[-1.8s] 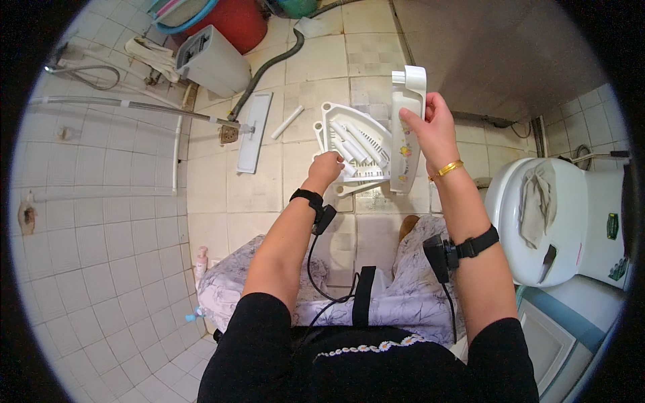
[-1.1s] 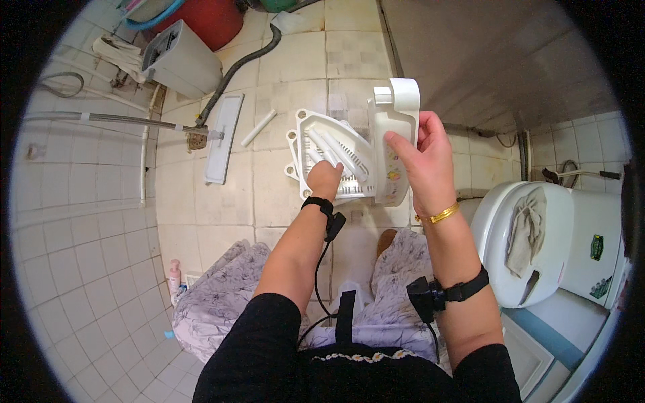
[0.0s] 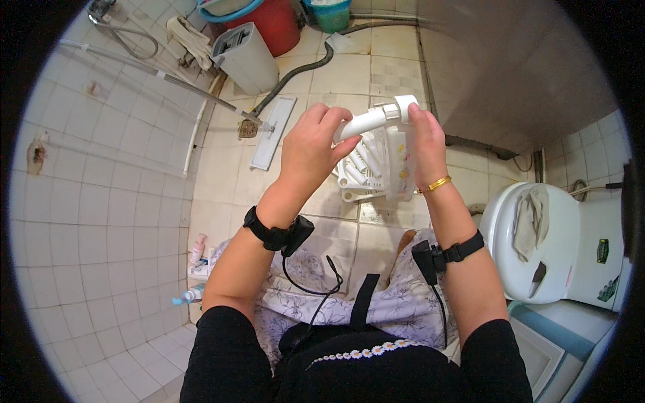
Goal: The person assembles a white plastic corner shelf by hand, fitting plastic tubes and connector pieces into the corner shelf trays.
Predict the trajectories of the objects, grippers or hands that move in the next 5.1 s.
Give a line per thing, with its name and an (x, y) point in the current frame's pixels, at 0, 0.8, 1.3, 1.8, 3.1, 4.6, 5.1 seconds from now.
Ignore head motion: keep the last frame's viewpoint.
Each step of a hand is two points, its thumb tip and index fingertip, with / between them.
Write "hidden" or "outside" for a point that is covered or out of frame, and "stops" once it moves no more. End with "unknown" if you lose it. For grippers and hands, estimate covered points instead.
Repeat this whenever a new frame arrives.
white corner shelf tray: (399, 156) (380, 163) (377, 159) (368, 155) (395, 126) (428, 114) (437, 115)
short white plastic leg: (361, 124) (353, 125) (353, 126) (348, 134) (363, 178) (397, 146) (414, 162)
short white plastic leg: hidden hidden hidden hidden hidden (358, 152) (377, 126)
left hand: (353, 146)/(342, 128) (351, 147)/(336, 127) (350, 147)/(334, 127) (351, 156)/(335, 141) (348, 190)/(353, 174) (361, 177)/(362, 178) (374, 144)/(372, 127)
right hand: (410, 111)/(401, 130) (401, 114)/(394, 111) (396, 115)/(387, 112) (380, 123)/(373, 119) (406, 107)/(402, 105) (425, 115)/(435, 107) (435, 123)/(443, 105)

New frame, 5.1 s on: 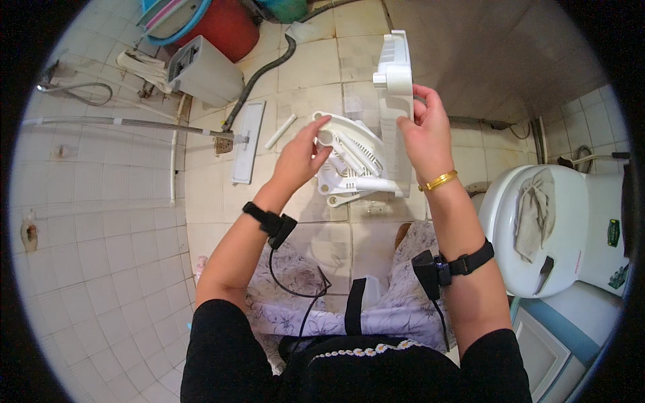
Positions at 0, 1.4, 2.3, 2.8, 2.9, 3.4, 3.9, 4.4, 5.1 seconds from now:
white corner shelf tray: (396, 113) (306, 149) (272, 143) (320, 123) (337, 135) (378, 141) (372, 140) (362, 129) (364, 184)
short white plastic leg: (371, 184) (292, 236) (302, 219) (307, 209) (310, 214) (332, 208) (346, 209) (341, 187) (364, 249)
short white plastic leg: (324, 138) (279, 176) (273, 186) (284, 183) (294, 182) (340, 163) (341, 154) (336, 132) (322, 182)
short white plastic leg: hidden hidden hidden hidden hidden (307, 188) (328, 163) (328, 152) (307, 159)
left hand: (327, 158)/(322, 137) (285, 196)/(267, 176) (281, 203)/(261, 190) (294, 216)/(292, 211) (299, 219)/(301, 215) (300, 194)/(295, 175) (324, 174)/(324, 165) (330, 162)/(324, 160) (311, 183)/(304, 153)
right hand: (395, 125)/(404, 98) (325, 140)/(319, 142) (288, 175)/(296, 163) (307, 141)/(314, 125) (335, 123)/(342, 111) (378, 119)/(391, 103) (368, 129)/(375, 114) (355, 125)/(362, 116) (348, 164)/(352, 122)

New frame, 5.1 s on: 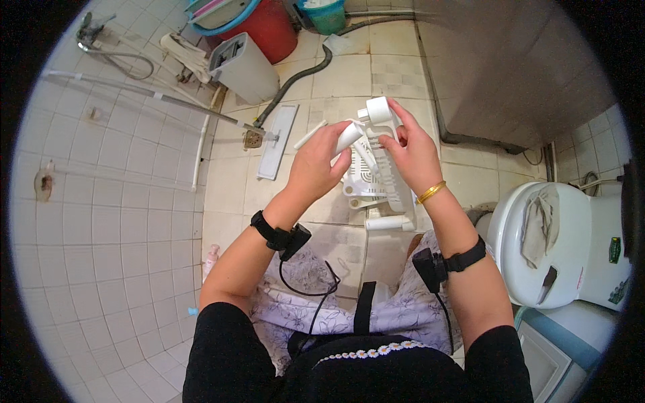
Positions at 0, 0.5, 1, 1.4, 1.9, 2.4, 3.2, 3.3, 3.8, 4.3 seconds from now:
white corner shelf tray: (389, 166) (368, 185) (351, 183) (346, 188) (317, 139) (313, 118) (287, 127) (281, 133) (277, 174) (297, 142)
short white plastic leg: (384, 223) (362, 244) (354, 236) (350, 239) hidden hidden hidden hidden hidden hidden
short white plastic leg: (353, 162) (340, 193) hidden hidden hidden hidden hidden hidden hidden hidden
short white plastic leg: (346, 138) (323, 144) (305, 149) (297, 156) (248, 153) (219, 157) hidden hidden hidden (234, 144)
left hand: (345, 159)/(344, 134) (325, 167)/(318, 143) (316, 167)/(307, 142) (312, 171)/(299, 149) (271, 164)/(263, 146) (235, 155)/(220, 141) (265, 169)/(275, 166) (261, 173)/(270, 170) (264, 202)/(270, 203) (283, 176)/(278, 167)
right hand: (378, 147)/(384, 115) (352, 168)/(357, 123) (336, 173)/(330, 128) (330, 178)/(319, 133) (343, 145)/(348, 114) (369, 144)/(376, 122) (332, 149)/(355, 127) (343, 143)/(360, 126) (346, 132)/(356, 118) (332, 138)/(336, 127)

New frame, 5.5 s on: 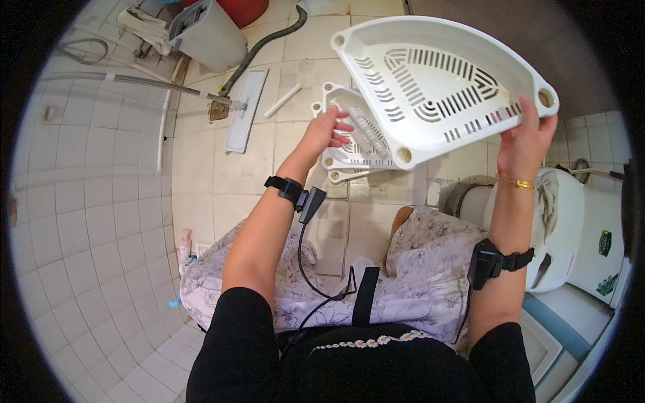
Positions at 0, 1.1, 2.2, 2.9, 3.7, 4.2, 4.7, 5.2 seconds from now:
white corner shelf tray: (438, 86) (468, 95) (411, 153) (387, 148) (387, 162) (455, 117) (457, 102) (459, 97)
short white plastic leg: hidden hidden (500, 81) (467, 64) (465, 74) (551, 112) (541, 97) (542, 96)
short white plastic leg: hidden hidden (435, 205) (418, 199) (403, 194) (467, 181) (473, 155) (472, 149)
long white plastic tube: (355, 131) (372, 131) (361, 128) (287, 141) (321, 82) (470, 49) (460, 47) (466, 37)
long white plastic tube: (370, 132) (370, 132) (370, 132) (370, 132) (370, 132) (370, 132) (370, 132) (381, 108)
left hand: (334, 115)/(346, 126) (362, 130)/(370, 122) (404, 136)/(411, 92) (362, 126)/(374, 84) (400, 130)/(420, 99) (340, 144)/(336, 143) (365, 143)/(370, 139) (367, 137)/(368, 135)
right hand: (520, 103)/(535, 100) (513, 92)/(537, 87) (412, 119)/(452, 67) (379, 120)/(413, 58) (391, 96)/(423, 59) (505, 98)/(524, 86) (498, 87)/(517, 76) (502, 82)/(518, 75)

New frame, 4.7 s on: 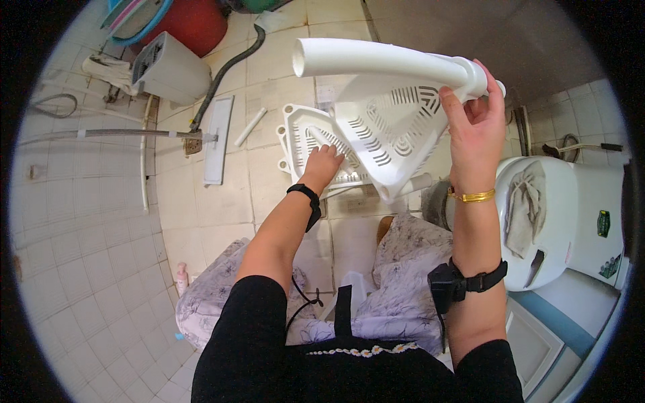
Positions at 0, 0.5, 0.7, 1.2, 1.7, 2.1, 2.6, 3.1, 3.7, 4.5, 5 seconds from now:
white corner shelf tray: (391, 126) (391, 120) (391, 118) (381, 124) (333, 138) (305, 147) (314, 138) (274, 150) (218, 88) (307, 64) (303, 77)
short white plastic leg: (498, 90) (499, 89) (510, 100) (510, 116) (485, 97) (455, 83) hidden hidden hidden hidden hidden
short white plastic leg: (417, 183) (415, 177) (411, 185) (400, 202) (370, 195) (349, 194) hidden hidden hidden hidden hidden
long white plastic tube: (381, 59) (387, 45) (405, 35) (417, 33) (355, 54) (311, 87) (422, 24) outside (307, 28) outside outside
long white plastic tube: (324, 141) (326, 141) (309, 149) (294, 219) (280, 227) (273, 229) (296, 242) (356, 247) (386, 168) (424, 30) (337, 35)
left hand: (333, 170)/(338, 164) (332, 165)/(334, 162) (320, 168)/(323, 165) (302, 224)/(310, 207) (302, 224)/(298, 205) (303, 224)/(290, 206) (200, 212)/(201, 181) (218, 213)/(223, 207) (212, 187)/(212, 180) (209, 163)/(207, 162) (232, 150)/(232, 149)
right hand: (437, 95)/(464, 72) (441, 87)/(465, 69) (449, 90)/(473, 74) (452, 99)/(477, 84) (407, 98)/(447, 77) (367, 100)/(415, 70) (410, 86)/(426, 77) (402, 87)/(409, 76) (251, 186)/(260, 162) (314, 129)/(321, 115) (314, 120)/(320, 119)

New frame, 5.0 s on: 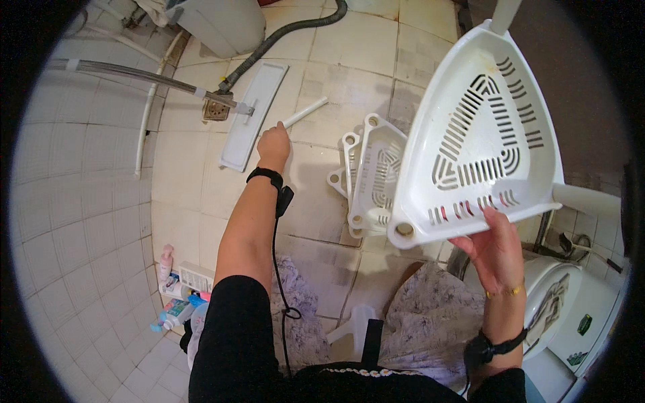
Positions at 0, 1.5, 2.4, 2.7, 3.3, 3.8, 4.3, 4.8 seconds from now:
white corner shelf tray: (479, 141) (536, 197) (520, 185) (526, 185) (499, 187) (441, 214) (336, 221) (207, 198)
long white plastic tube: (506, 12) hidden hidden hidden hidden (538, 72) (399, 47) (198, 64)
long white plastic tube: (590, 200) (576, 201) (554, 201) (570, 207) (564, 210) (555, 227) (509, 213) (313, 162)
long white plastic tube: (304, 113) (399, 235) (411, 329) (406, 337) (381, 350) (340, 280) (220, 304) (147, 240)
left hand: (278, 141)/(277, 138) (327, 300)/(328, 275) (357, 361)/(397, 351) (352, 368)/(395, 360) (370, 373)/(407, 360) (329, 321)/(320, 279) (250, 305)/(236, 268) (171, 258)/(171, 238)
right hand: (484, 215)/(470, 200) (499, 257)/(502, 226) (487, 241)/(488, 218) (492, 240)/(486, 216) (469, 244)/(467, 218) (430, 273)/(406, 255) (390, 312)/(363, 279) (372, 290)/(366, 264)

